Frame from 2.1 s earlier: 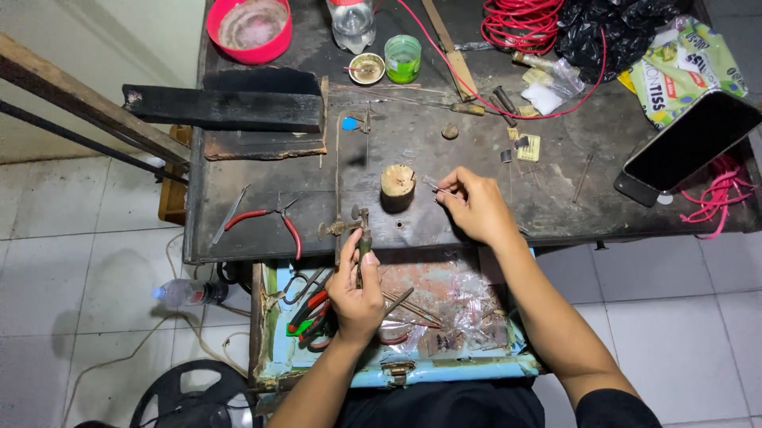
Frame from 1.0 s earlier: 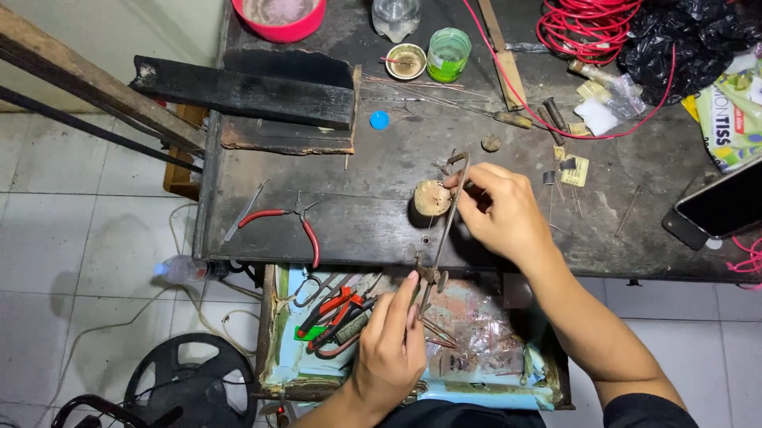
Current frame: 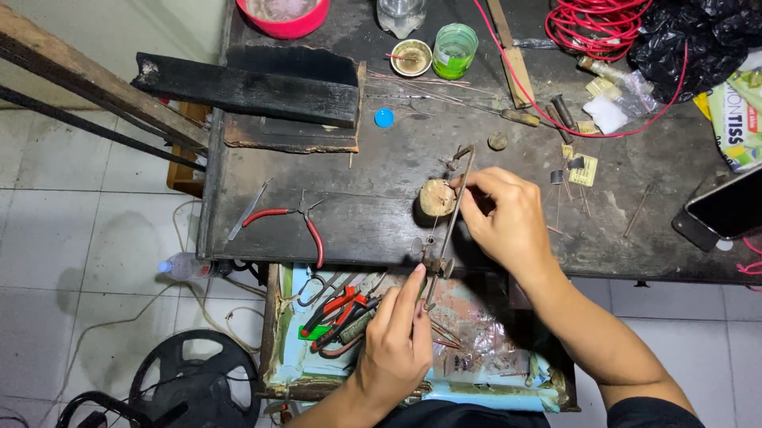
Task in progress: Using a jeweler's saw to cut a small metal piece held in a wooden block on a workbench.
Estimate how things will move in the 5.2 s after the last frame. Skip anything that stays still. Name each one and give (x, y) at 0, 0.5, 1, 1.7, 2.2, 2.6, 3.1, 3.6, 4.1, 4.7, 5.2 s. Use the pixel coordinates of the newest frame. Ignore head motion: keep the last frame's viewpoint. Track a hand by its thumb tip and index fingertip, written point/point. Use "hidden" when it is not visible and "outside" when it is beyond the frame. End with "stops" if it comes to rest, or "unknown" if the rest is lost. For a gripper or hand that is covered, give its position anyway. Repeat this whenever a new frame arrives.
jeweler's saw: (444, 241) (445, 229) (444, 226) (443, 225) (445, 214) (447, 217) (442, 228) (436, 239) (439, 232) (450, 209) (440, 230)
left hand: (418, 307)/(421, 268) (419, 298)/(422, 259) (419, 293)/(422, 255) (422, 290)/(421, 257) (424, 279)/(425, 245) (424, 282)/(426, 247) (424, 293)/(424, 258) (419, 306)/(418, 272) (422, 295)/(424, 259) (430, 275)/(430, 241) (423, 295)/(425, 259)
right hand: (466, 190)/(458, 187) (465, 191)/(461, 187) (466, 191)/(463, 186) (469, 205)/(463, 201) stops

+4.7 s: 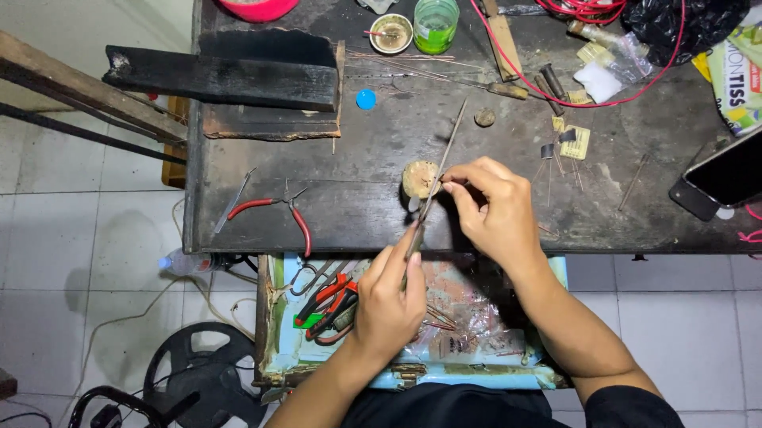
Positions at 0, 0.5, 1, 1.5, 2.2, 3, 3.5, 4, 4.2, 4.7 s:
jeweler's saw: (432, 190) (423, 212) (421, 219) (428, 199) (422, 209) (423, 209) (430, 193) (418, 220) (427, 198) (416, 222)
left hand: (415, 258)/(414, 224) (408, 279)/(408, 243) (406, 286)/(404, 249) (409, 262)/(411, 228) (407, 275)/(408, 242) (410, 273)/(409, 237) (411, 255)/(411, 221) (405, 285)/(409, 251) (412, 261)/(411, 227) (407, 284)/(410, 253)

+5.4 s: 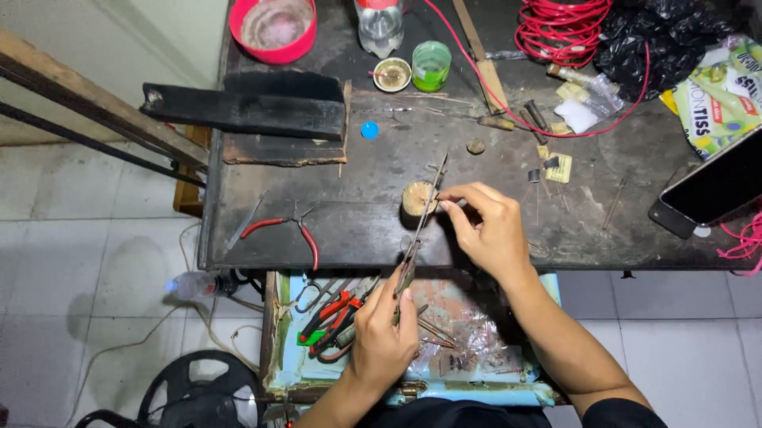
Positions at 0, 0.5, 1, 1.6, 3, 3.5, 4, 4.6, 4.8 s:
jeweler's saw: (417, 238) (415, 233) (391, 237) (377, 244) (424, 234) (423, 231) (421, 230) (417, 225) (414, 229)
small coiled metal wire piece: (436, 199) (437, 200) (448, 195) (470, 180) (433, 187) stops
left hand: (405, 294)/(407, 263) (408, 293)/(413, 275) (398, 296)/(397, 273) (388, 294)/(380, 268) (402, 301)/(402, 265) (401, 301)/(402, 261) (402, 298)/(400, 259) (401, 288)/(400, 251) (397, 293)/(397, 257)
right hand: (446, 201)/(442, 199) (446, 204)/(444, 202) (440, 199)/(447, 189) (463, 184)/(468, 178) (444, 188)/(438, 188) stops

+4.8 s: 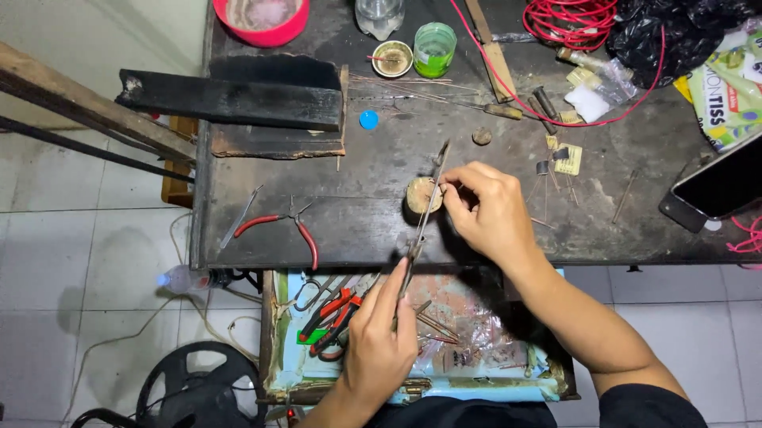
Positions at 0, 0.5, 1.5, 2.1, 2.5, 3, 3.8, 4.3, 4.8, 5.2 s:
jeweler's saw: (421, 229) (423, 225) (434, 207) (436, 209) (434, 210) (435, 204) (429, 221) (433, 210) (435, 209) (439, 206)
left hand: (403, 297)/(403, 260) (409, 289)/(405, 256) (417, 269)/(415, 238) (417, 273)/(416, 241) (418, 272)/(418, 237) (420, 267)/(418, 233) (416, 282)/(414, 249) (419, 274)/(417, 241) stops
right hand: (451, 185)/(442, 184) (454, 199)/(450, 198) stops

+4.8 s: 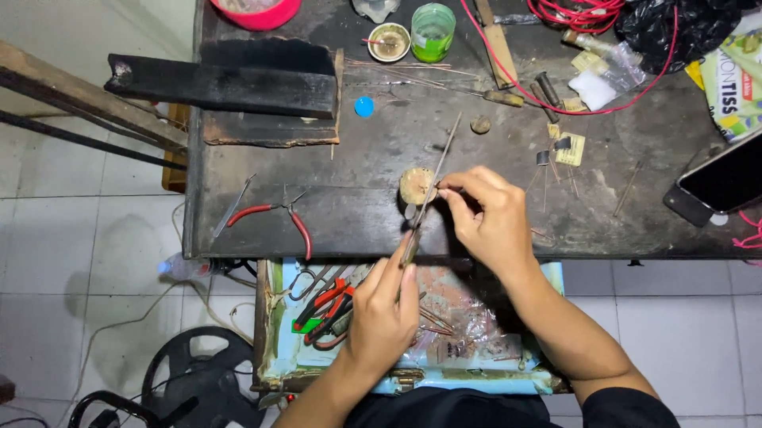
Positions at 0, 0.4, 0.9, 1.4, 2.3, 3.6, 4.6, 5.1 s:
jeweler's saw: (427, 200) (431, 197) (417, 229) (420, 217) (428, 195) (417, 224) stops
left hand: (411, 271)/(408, 234) (411, 268)/(410, 231) (402, 302)/(399, 264) (404, 287)/(402, 251) (410, 265)/(409, 228) (397, 291)/(397, 253) (404, 287)/(404, 254) (400, 286)/(399, 252)

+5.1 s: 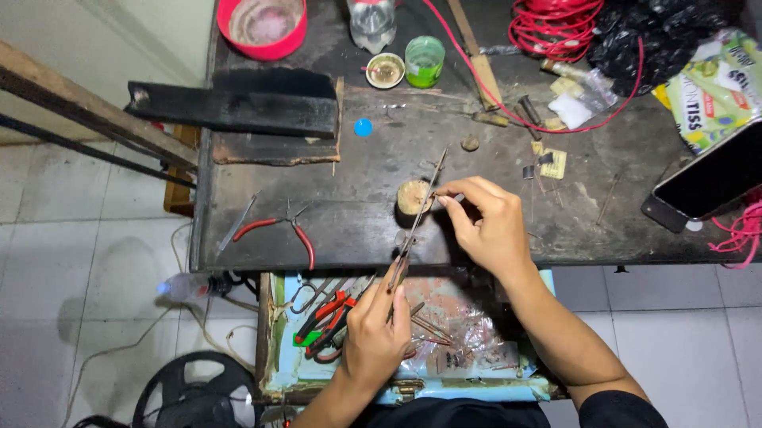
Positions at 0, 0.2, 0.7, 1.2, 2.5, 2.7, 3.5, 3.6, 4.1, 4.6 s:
jeweler's saw: (414, 228) (413, 227) (412, 230) (408, 230) (412, 230) (414, 229) (413, 228) (413, 229) (413, 229) (359, 230)
small coiled metal wire piece: (433, 195) (438, 190) (439, 189) (439, 191) (439, 203) (442, 205) (450, 197) (450, 196) (456, 195) (456, 206)
left hand: (402, 292)/(400, 260) (402, 291)/(401, 264) (404, 294)/(400, 261) (405, 293)/(401, 262) (405, 291)/(401, 262) (404, 292)/(401, 261) (404, 292)/(400, 261) (404, 293)/(400, 262) (403, 292)/(401, 261) (373, 284)/(370, 257)
right hand: (443, 196)/(439, 196) (447, 193)/(444, 191) (447, 192)/(444, 189) (452, 194)/(448, 190) (431, 202)/(441, 210) (434, 202)/(439, 209) (459, 207)/(463, 205) (459, 208)/(463, 206) (466, 204)/(468, 204) (469, 213)/(463, 209)

